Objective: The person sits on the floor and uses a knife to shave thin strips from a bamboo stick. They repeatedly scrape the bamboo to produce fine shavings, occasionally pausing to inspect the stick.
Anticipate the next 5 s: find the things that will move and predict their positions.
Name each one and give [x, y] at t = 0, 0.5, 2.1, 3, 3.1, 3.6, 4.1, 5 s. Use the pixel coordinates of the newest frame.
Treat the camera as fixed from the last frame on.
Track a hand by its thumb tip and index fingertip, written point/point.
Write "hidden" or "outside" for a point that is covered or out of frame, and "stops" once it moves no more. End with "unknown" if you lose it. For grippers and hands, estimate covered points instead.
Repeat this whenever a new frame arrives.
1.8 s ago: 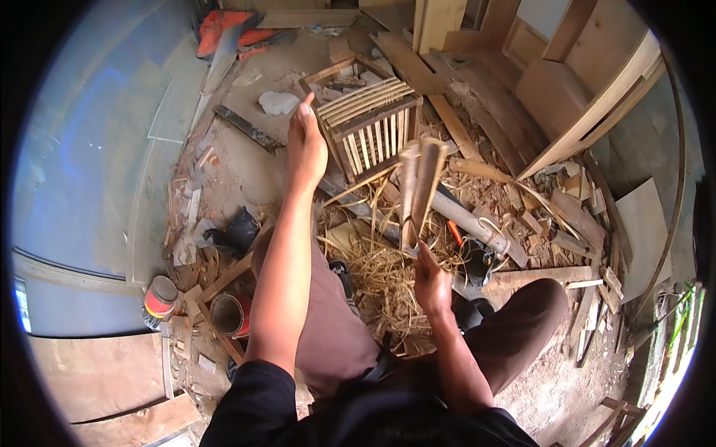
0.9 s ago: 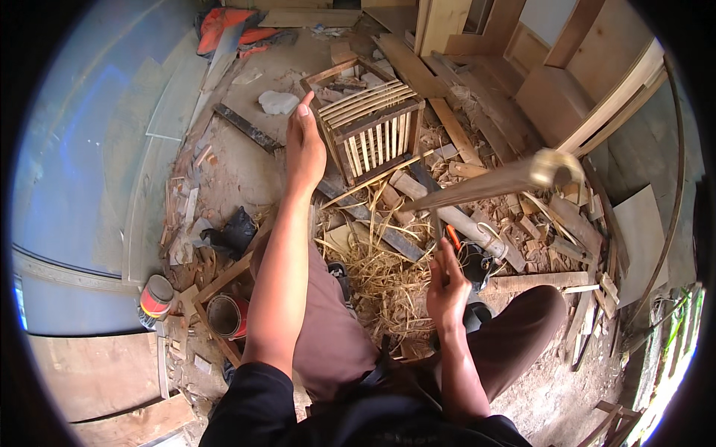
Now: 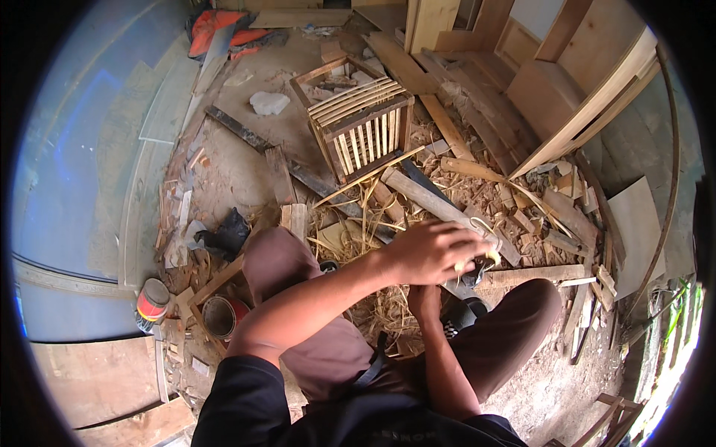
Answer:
knife with wooden handle: [417, 245] [413, 251] [410, 250] [408, 248] [408, 247] [401, 266] [410, 256] [411, 260]
split bamboo stick, pale: [461, 266] [416, 201] [375, 191] [366, 193] stops
split bamboo stick, brown: [483, 255] [451, 205] [430, 176] [466, 190] [471, 198] [426, 174] [483, 233] [468, 192]
left hand: [471, 268]/[494, 245] [428, 187]/[456, 169] [350, 155]/[364, 138] [336, 147]/[346, 135] [337, 147]/[348, 134] [332, 146]/[342, 135] stops
right hand: [413, 277]/[422, 265] [413, 267]/[415, 273] [408, 271]/[412, 273] [417, 267]/[408, 276] [419, 268]/[410, 275] [401, 287]/[405, 289] [417, 279]/[410, 286] [416, 285]/[415, 287]

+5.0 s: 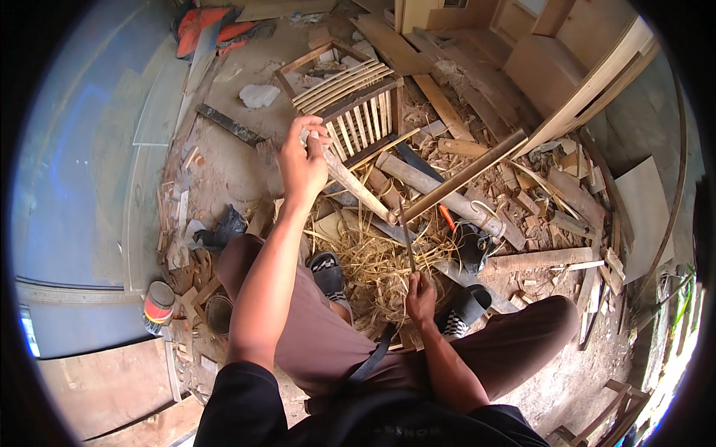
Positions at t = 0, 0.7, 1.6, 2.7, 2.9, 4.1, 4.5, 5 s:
knife with wooden handle: [408, 248] [409, 249] [410, 242] [420, 242] [420, 240] [414, 260] [429, 258] [406, 270]
split bamboo stick, pale: [350, 182] [354, 179] [352, 185] [350, 190] [355, 193] [340, 211] [343, 215] [350, 214]
split bamboo stick, brown: [464, 175] [464, 192] stops
left hand: [311, 133]/[319, 121] [316, 134]/[324, 121] [316, 139]/[322, 128] [313, 146]/[319, 134] [313, 138]/[330, 140] [268, 161]/[286, 188] [271, 164]/[289, 191] [289, 162]/[310, 193]
right hand: [414, 274]/[414, 276] [418, 274]/[413, 280] [417, 270]/[411, 280] [425, 269]/[418, 280] [426, 269]/[419, 280] [427, 283]/[431, 288] [433, 281]/[434, 290] [411, 300]/[414, 304]

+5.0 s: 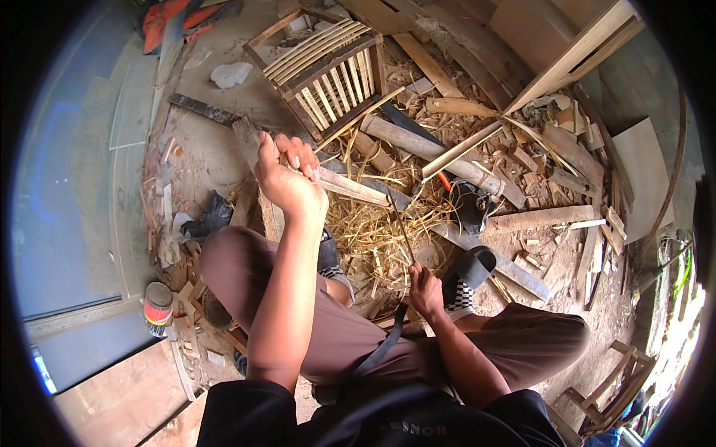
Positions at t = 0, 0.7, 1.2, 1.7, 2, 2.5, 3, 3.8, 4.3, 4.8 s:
knife with wooden handle: [404, 237] [418, 225] [403, 230] [407, 219] [407, 224] [395, 209] [391, 207] [398, 222] [367, 182] [382, 188]
split bamboo stick, pale: [336, 183] [356, 183] [356, 185] [354, 175] [360, 172] [366, 162] [367, 166] [368, 173] [368, 179] [374, 180]
left hand: [260, 134]/[288, 165] [275, 133]/[305, 167] [283, 134]/[314, 168] [282, 124]/[311, 158] [285, 115]/[315, 152] [300, 98]/[327, 135] [300, 105]/[330, 142] [290, 116]/[320, 153] [288, 123]/[318, 160] [294, 125]/[325, 164]
right hand: [412, 268]/[415, 272] [424, 257]/[424, 268] [415, 258]/[418, 277] [418, 248]/[420, 261] [413, 246]/[413, 258] [401, 237]/[404, 246] [396, 235]/[399, 245] [395, 244]/[399, 251] [384, 223]/[388, 234] [388, 223]/[392, 234]

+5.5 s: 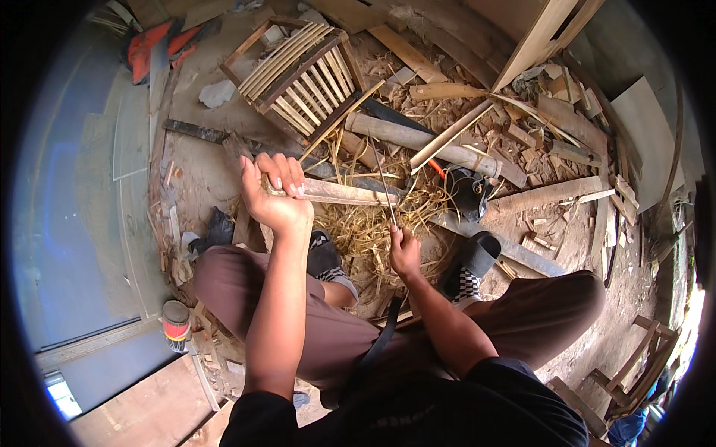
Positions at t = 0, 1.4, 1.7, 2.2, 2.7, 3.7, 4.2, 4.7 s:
knife with wooden handle: [387, 196] [402, 177] [401, 220] [401, 175] [393, 165] [400, 223] [417, 201] [404, 183]
split bamboo stick, pale: [332, 192] [339, 190] [338, 194] [326, 176] [322, 180] [332, 176] [320, 173] [316, 168]
left hand: [239, 157]/[273, 186] [254, 151]/[289, 181] [255, 151]/[288, 182] [230, 154]/[267, 184] [234, 151]/[267, 180] [242, 144]/[278, 172] [226, 148]/[258, 174] [230, 137]/[261, 165]
right hand: [394, 228]/[397, 238] [407, 217]/[409, 232] [405, 235]/[408, 249] [409, 211]/[407, 234] [403, 208]/[404, 224] [401, 236]/[404, 240] [408, 233]/[412, 237] [401, 230]/[405, 233]

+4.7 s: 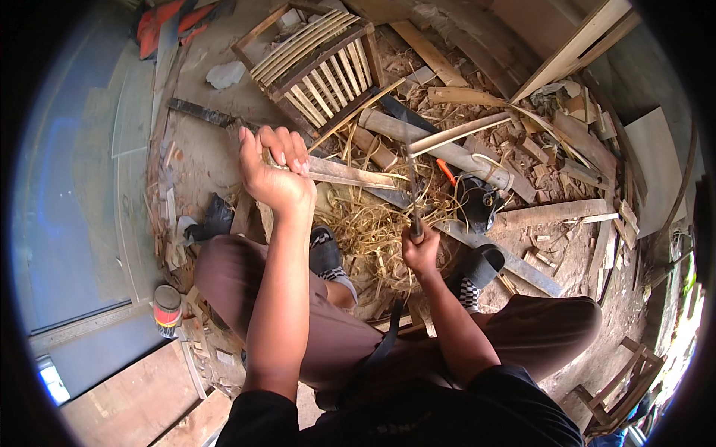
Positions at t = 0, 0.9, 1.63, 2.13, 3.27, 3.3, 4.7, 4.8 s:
knife with wooden handle: [413, 188] [415, 206] [425, 180] [405, 218] [420, 179] [416, 185] [481, 116] [460, 109]
split bamboo stick, pale: [333, 172] [331, 183] [334, 184] [336, 186] [323, 177] [323, 176] [313, 161] [310, 161]
left hand: [240, 130]/[273, 163] [238, 135]/[274, 167] [248, 129]/[283, 162] [254, 127]/[289, 162] [232, 132]/[265, 164] [233, 131]/[266, 162] [156, 133]/[199, 159] [183, 110]/[230, 143]
right hand: [406, 235]/[410, 238] [407, 241]/[411, 246] [410, 233]/[414, 237] [413, 259]/[414, 263] [407, 236]/[412, 244] [408, 242]/[412, 249] [453, 133]/[451, 138] [430, 132]/[425, 132]

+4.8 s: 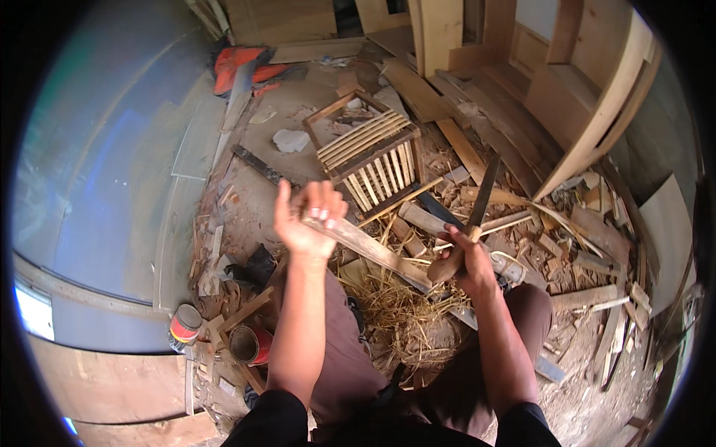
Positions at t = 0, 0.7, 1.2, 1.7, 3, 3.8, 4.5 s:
knife with wooden handle: [479, 212] [462, 206] [474, 214] [500, 216] [488, 213] [418, 192] [410, 199]
split bamboo stick, pale: [360, 241] [399, 215] [420, 221] [410, 238] [403, 234] [423, 244] [419, 250]
left hand: [276, 179]/[308, 215] [353, 167]/[400, 183] [418, 210]/[409, 212] [412, 234]/[398, 238] [420, 219]/[408, 209] [425, 239]/[417, 240] [426, 242]/[417, 245]
right hand: [453, 231]/[449, 230] [426, 242]/[425, 240] [442, 239]/[438, 233] [465, 238]/[465, 231] [457, 248]/[457, 245] [449, 284]/[456, 228] [437, 285]/[441, 237]

